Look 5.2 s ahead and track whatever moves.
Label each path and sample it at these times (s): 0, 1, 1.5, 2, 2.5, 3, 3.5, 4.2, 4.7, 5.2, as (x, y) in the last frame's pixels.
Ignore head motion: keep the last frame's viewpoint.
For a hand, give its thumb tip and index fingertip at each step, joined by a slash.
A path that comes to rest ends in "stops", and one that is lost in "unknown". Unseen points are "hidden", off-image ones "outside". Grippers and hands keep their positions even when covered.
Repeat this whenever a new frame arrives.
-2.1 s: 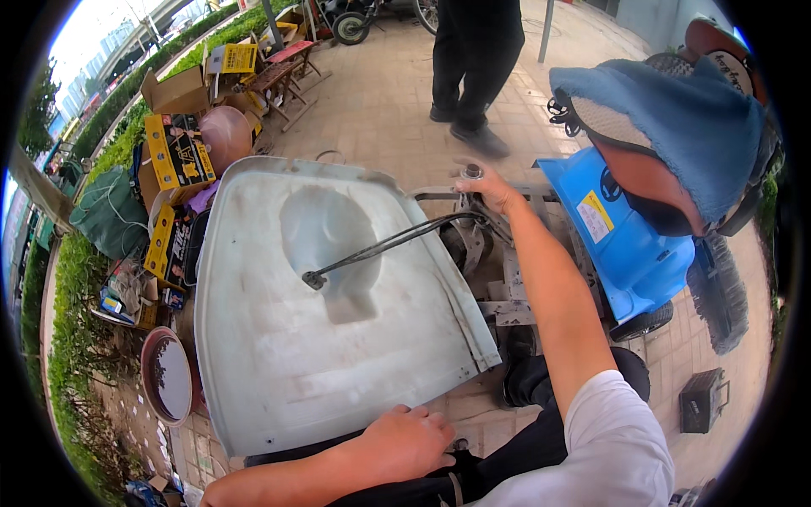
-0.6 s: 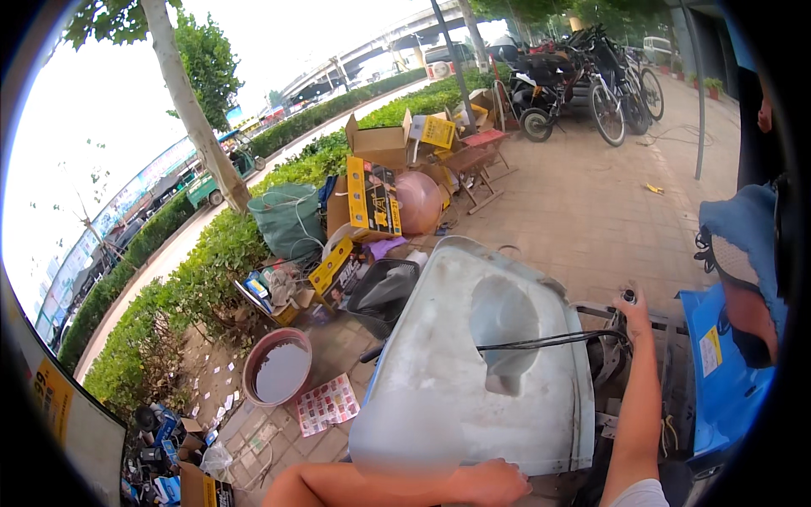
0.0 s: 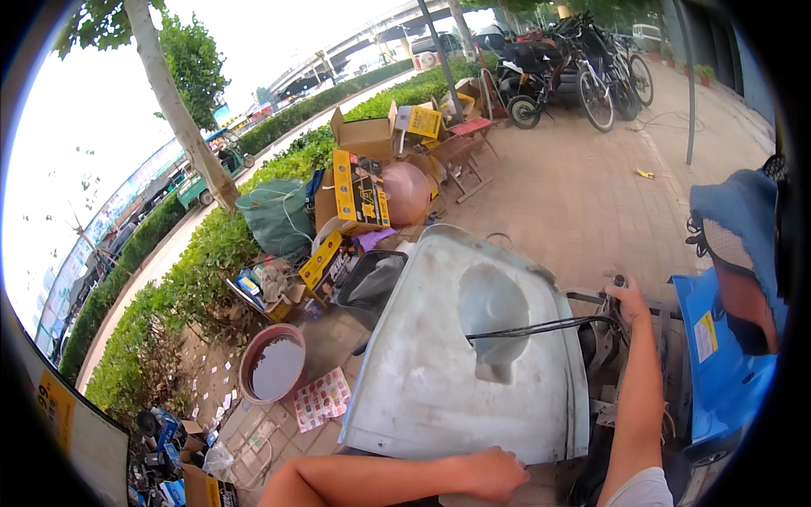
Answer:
left hand: (508, 497)/(505, 487) (501, 505)/(505, 485) (500, 504)/(505, 486) (500, 504)/(503, 485) (502, 505)/(506, 485) (507, 488)/(511, 476) (599, 493)/(597, 472) outside/(499, 491) outside/(501, 499) outside/(499, 504)

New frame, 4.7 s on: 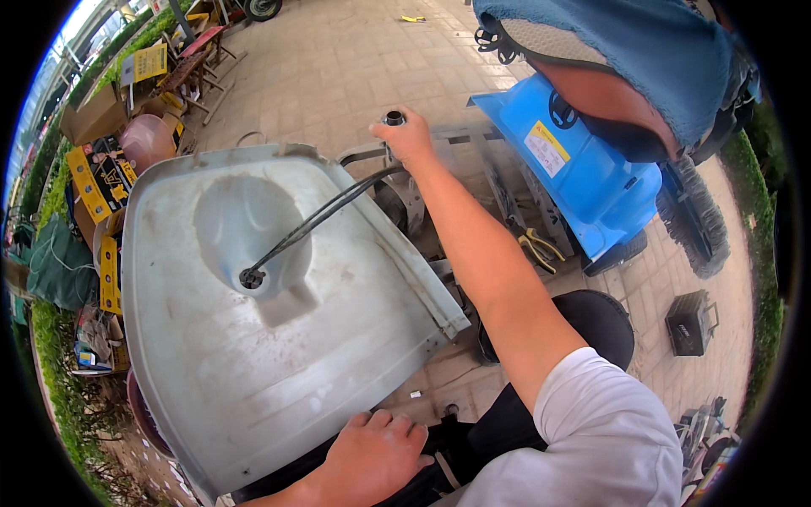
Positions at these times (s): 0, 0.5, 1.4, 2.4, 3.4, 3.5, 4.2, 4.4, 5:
left hand: (425, 459)/(412, 439) (426, 466)/(415, 443) (355, 421)/(334, 389) (358, 441)/(332, 402) (412, 432)/(397, 418) (414, 432)/(398, 417) (409, 438)/(396, 417) (415, 439)/(399, 424) (343, 391)/(311, 365)
right hand: (373, 129)/(385, 124) (375, 130)/(385, 124) (443, 393)/(440, 384) (422, 383)/(421, 374) (402, 127)/(392, 113) (402, 127)/(393, 113) (396, 120)/(388, 92) (429, 114)/(402, 92) (433, 361)/(429, 355)

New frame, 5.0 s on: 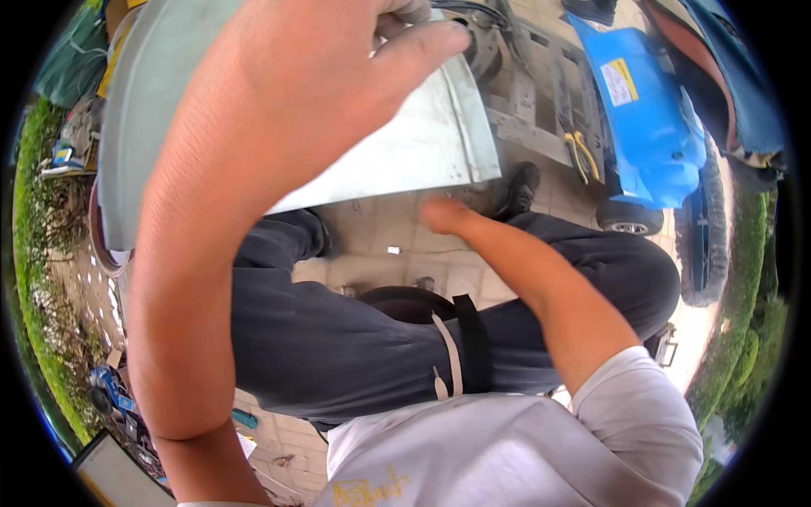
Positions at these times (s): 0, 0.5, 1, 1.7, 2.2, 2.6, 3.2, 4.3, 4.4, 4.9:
left hand: (457, 47)/(411, 28) (443, 214)/(428, 165) (488, 248)/(472, 208) (457, 218)/(422, 195) (448, 233)/(437, 208) (448, 215)/(422, 189) (445, 237)/(429, 207) (438, 227)/(415, 197) (444, 224)/(425, 192) (440, 233)/(429, 199)
right hand: (430, 224)/(428, 218) (415, 202)/(418, 189) (448, 281)/(442, 269) outside outside outside outside outside outside outside

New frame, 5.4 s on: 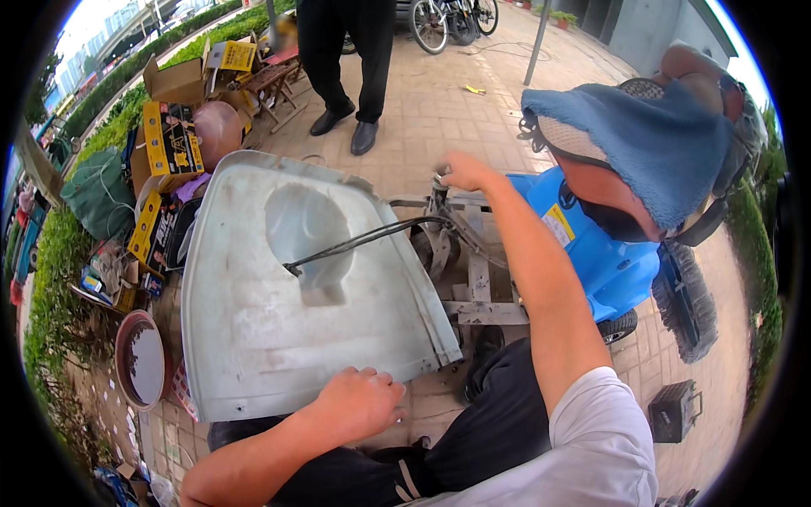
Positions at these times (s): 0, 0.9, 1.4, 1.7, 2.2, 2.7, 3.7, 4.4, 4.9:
left hand: (398, 416)/(387, 396) (403, 417)/(386, 399) (404, 416)/(387, 400) (409, 413)/(393, 399) (475, 404)/(464, 384) (419, 438)/(416, 426) (411, 437)/(407, 426) (403, 437)/(402, 425) (404, 438)/(402, 425)
right hand: (443, 184)/(436, 170) (445, 178)/(436, 170) (440, 180)/(445, 172) (447, 178)/(434, 168) (441, 174)/(448, 168) (452, 179)/(447, 168) (445, 152)/(468, 168) (445, 148)/(462, 155) (435, 153)/(456, 160)

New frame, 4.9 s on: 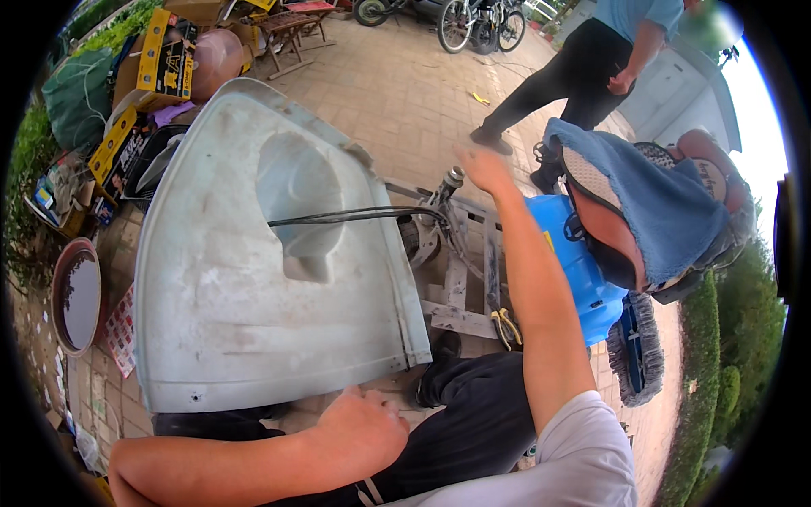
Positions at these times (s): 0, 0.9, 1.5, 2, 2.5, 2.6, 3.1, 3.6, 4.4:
metal lock nut: (457, 171) (457, 171) (457, 171) (457, 171) (457, 171) (457, 171) (454, 170) (458, 164) (455, 304)
left hand: (382, 445)/(379, 430) (387, 451)/(378, 430) (390, 452)/(379, 428) (388, 450)/(379, 428) (387, 449)/(375, 426) (388, 450)/(376, 427) (387, 451)/(378, 426) (388, 450)/(377, 428) (380, 461)/(370, 440)
right hand: (453, 146)/(465, 160) (461, 143)/(476, 164) (450, 150)/(460, 166) (455, 139)/(453, 157) (437, 130)/(440, 148) (443, 132)/(456, 146) (455, 168)/(461, 163) (444, 169)/(448, 163) (454, 316)/(457, 304)

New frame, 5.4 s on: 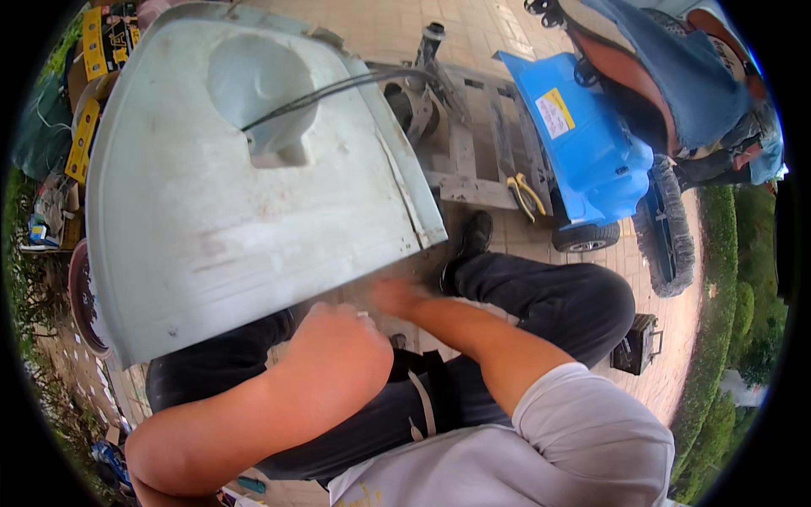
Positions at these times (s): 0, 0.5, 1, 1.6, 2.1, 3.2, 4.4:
yellow-handled pliers: (523, 193) (523, 193) (513, 194) (504, 291) hidden hidden hidden
left hand: (375, 371)/(353, 355) (384, 368)/(363, 345) (380, 366)/(365, 338) (371, 353)/(355, 326) (388, 356)/(371, 329) (393, 369)/(382, 343) (393, 367)/(378, 342)
right hand: (382, 301)/(382, 298) (475, 153)/(485, 145) (497, 193)/(514, 185) (486, 292)/(498, 283) (488, 60)/(496, 59) (424, 45)/(439, 39) (432, 36)/(433, 22)

